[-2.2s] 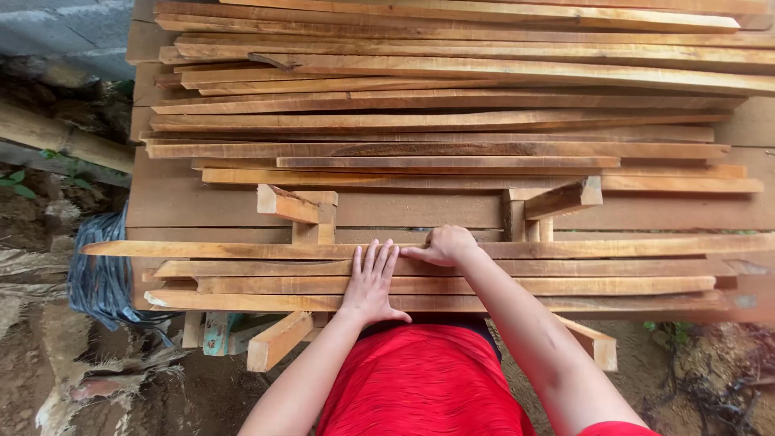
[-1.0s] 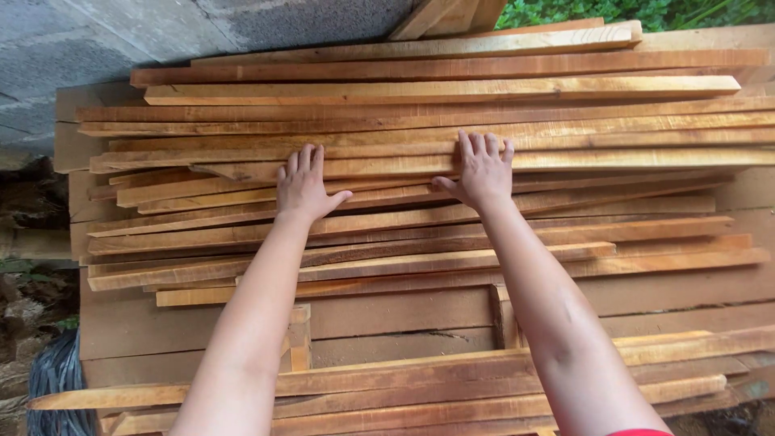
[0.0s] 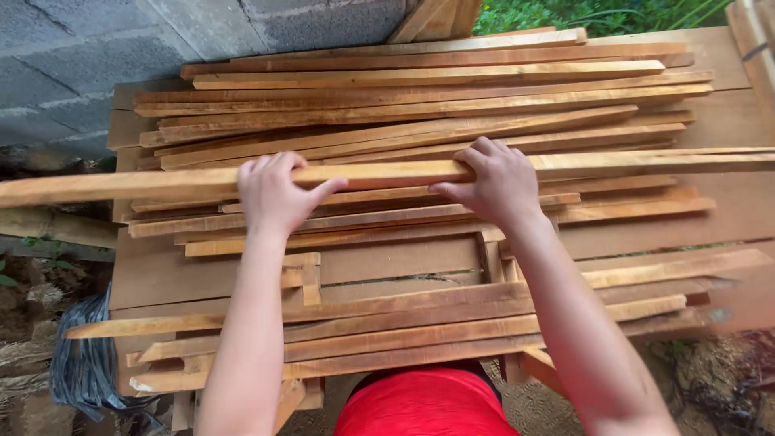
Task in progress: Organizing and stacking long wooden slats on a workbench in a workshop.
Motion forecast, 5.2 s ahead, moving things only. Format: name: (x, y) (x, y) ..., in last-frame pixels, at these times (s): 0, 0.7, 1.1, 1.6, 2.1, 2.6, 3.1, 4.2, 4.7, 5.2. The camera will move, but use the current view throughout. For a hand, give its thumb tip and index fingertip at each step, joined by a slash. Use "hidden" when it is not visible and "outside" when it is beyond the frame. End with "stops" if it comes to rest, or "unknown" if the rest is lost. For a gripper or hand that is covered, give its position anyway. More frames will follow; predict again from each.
long pale wooden slat with split end: (406, 173) (405, 384) (427, 366) (432, 361) (432, 365) (429, 363) (426, 357) (425, 356) (423, 354) (426, 348)
left hand: (347, 183)/(302, 172) (348, 397)/(316, 373) (362, 373)/(338, 348) (361, 376)/(356, 351) (377, 379)/(362, 355) (381, 375)/(368, 353) (377, 373)/(372, 348) (391, 368)/(376, 350) (394, 367)/(389, 345) (398, 364)/(384, 340)
right hand: (433, 183)/(461, 157) (438, 387)/(439, 361) (432, 373)/(434, 351) (436, 368)/(435, 345) (437, 373)/(437, 349) (417, 372)/(424, 351) (424, 369)/(422, 345) (417, 367)/(426, 349) (405, 335)/(416, 310) (384, 300)/(408, 289)

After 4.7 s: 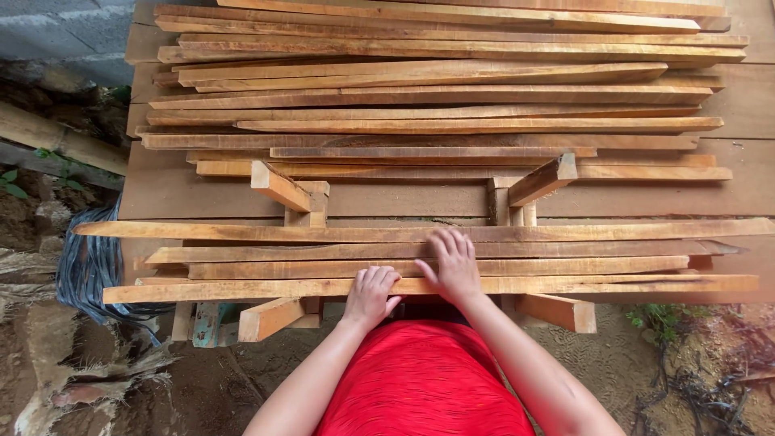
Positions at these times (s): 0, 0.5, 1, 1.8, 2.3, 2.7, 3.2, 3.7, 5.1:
long orange-tan wooden slat: (418, 68) (418, 68) (418, 68) (417, 78) (433, 95) (417, 100) (415, 255) (435, 265) (444, 269)
long brownish wooden slat: (427, 94) (427, 94) (427, 94) (425, 101) (419, 125) (434, 173) stops
shorter yellow wooden slat: (431, 79) (431, 79) (431, 79) (425, 90) (426, 112) (435, 151) stops
left hand: (400, 298)/(397, 276) (405, 295)/(392, 270) (424, 172)/(412, 171) (357, 108)/(350, 68) (363, 122)/(364, 75) (373, 110)/(343, 78) (372, 269)/(367, 247) (376, 283)/(366, 258) (397, 297)/(386, 260)
right hand: (415, 263)/(428, 240) (397, 229)/(421, 226) (420, 143)/(427, 146) (448, 96)/(461, 52) (465, 120)/(472, 80) (462, 113)/(477, 84) (448, 272)/(454, 249) (444, 278)/(449, 259) (434, 284)/(441, 262)

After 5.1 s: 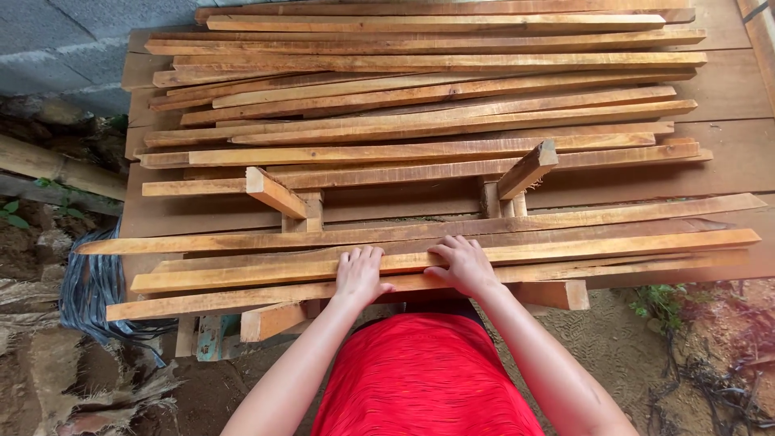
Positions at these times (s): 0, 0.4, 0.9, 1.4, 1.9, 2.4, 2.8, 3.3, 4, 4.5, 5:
long brownish wooden slat: (421, 172) (421, 172) (421, 172) (421, 172) (421, 172) (421, 172) (421, 172) (421, 172) (419, 142) (413, 231) (421, 244)
left hand: (391, 289)/(378, 253) (392, 288)/(376, 257) (390, 286)/(379, 262) (400, 290)/(386, 251) (405, 295)/(386, 253) (402, 294)/(384, 252) (397, 297)/(383, 252) (395, 223)/(384, 216) (358, 157)/(350, 136) (366, 248)/(360, 221) (376, 258)/(362, 238)
right hand: (427, 271)/(433, 250) (422, 273)/(429, 252) (426, 273)/(431, 255) (423, 260)/(428, 252) (404, 237)/(423, 215) (387, 232)/(418, 235) (386, 235)/(414, 235) (395, 201)/(409, 195) (438, 156)/(444, 130) (460, 237)/(468, 207) (443, 253)/(450, 231)

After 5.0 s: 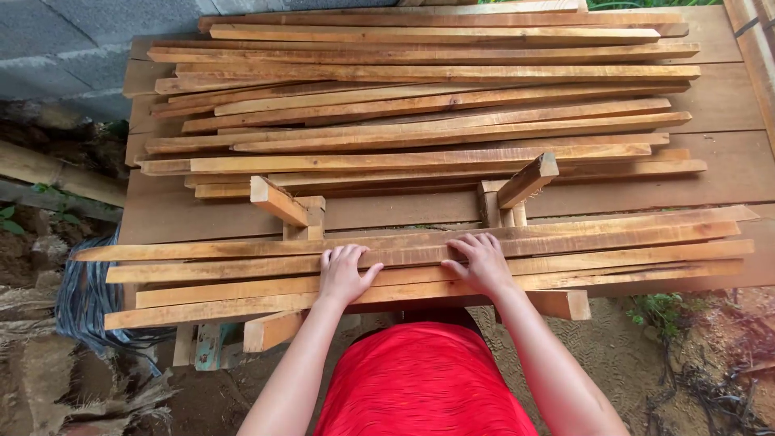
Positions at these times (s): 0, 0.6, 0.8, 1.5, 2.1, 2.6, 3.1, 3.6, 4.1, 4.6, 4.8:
left hand: (380, 268)/(366, 248) (409, 261)/(378, 228) (412, 261)/(382, 228) (410, 275)/(394, 232) (421, 299)/(396, 236) (418, 301)/(397, 242) (420, 301)/(397, 240) (423, 276)/(402, 241) (420, 275)/(400, 244) (419, 275)/(400, 233) (418, 273)/(400, 233)
right hand: (445, 263)/(451, 242) (430, 262)/(443, 240) (428, 262)/(441, 242) (424, 255)/(430, 235) (420, 256)/(426, 243) (413, 251)/(435, 220) (423, 258)/(429, 234) (422, 260)/(431, 242) stops

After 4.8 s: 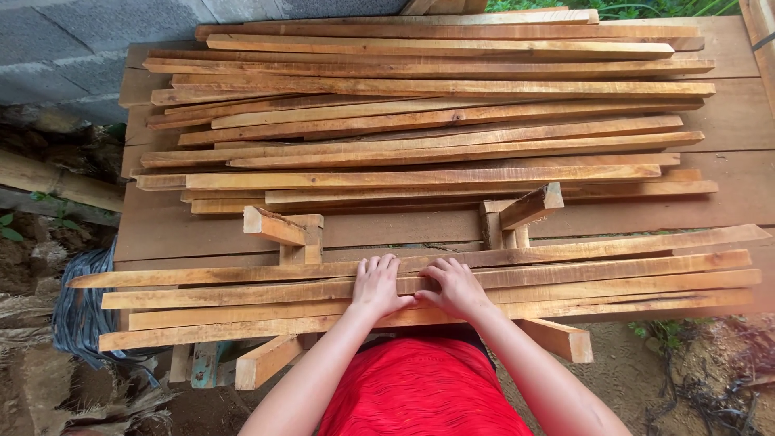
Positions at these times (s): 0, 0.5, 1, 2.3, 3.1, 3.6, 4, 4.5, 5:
long golden wooden slat: (441, 87) (441, 87) (441, 87) (441, 87) (427, 75) (418, 83) (413, 214) (425, 259) (424, 267)
left hand: (412, 302)/(395, 259) (414, 305)/(394, 258) (412, 303)/(394, 258) (423, 313)/(395, 269) (360, 99)/(351, 74) (357, 101)/(346, 79) (330, 239)/(322, 205) (357, 270)/(350, 248) (375, 289)/(352, 261)
right hand: (419, 295)/(424, 274) (418, 294)/(428, 272) (410, 284)/(412, 271) (393, 260)/(421, 266) (444, 93)/(461, 65) (463, 98)/(473, 81) (477, 229)/(484, 201) (455, 266)/(458, 246) (439, 269)/(455, 254)

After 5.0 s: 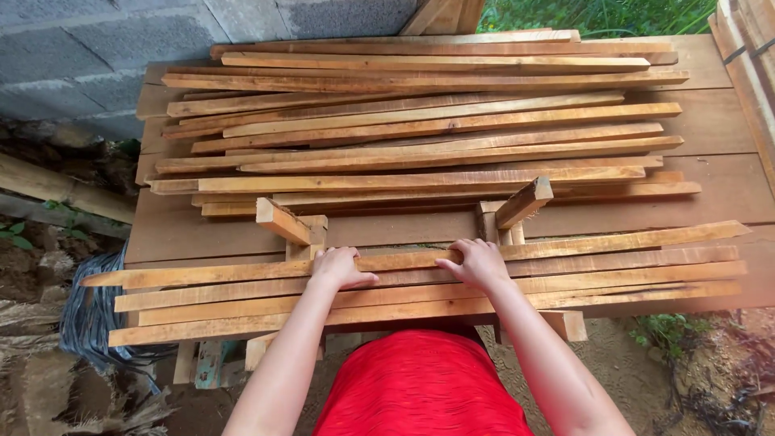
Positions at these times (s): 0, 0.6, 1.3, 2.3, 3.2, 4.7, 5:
left hand: (377, 283)/(355, 258) (399, 289)/(380, 254) (394, 288)/(376, 259) (396, 290)/(378, 264) (395, 285)/(381, 255) (392, 248)/(374, 265) (385, 250)/(373, 269)
right hand: (438, 262)/(453, 249) (426, 254)/(454, 261) (420, 244)/(443, 256) (410, 268)/(418, 253) (407, 271)/(415, 252) (413, 242)/(447, 254) (409, 249)/(444, 262)

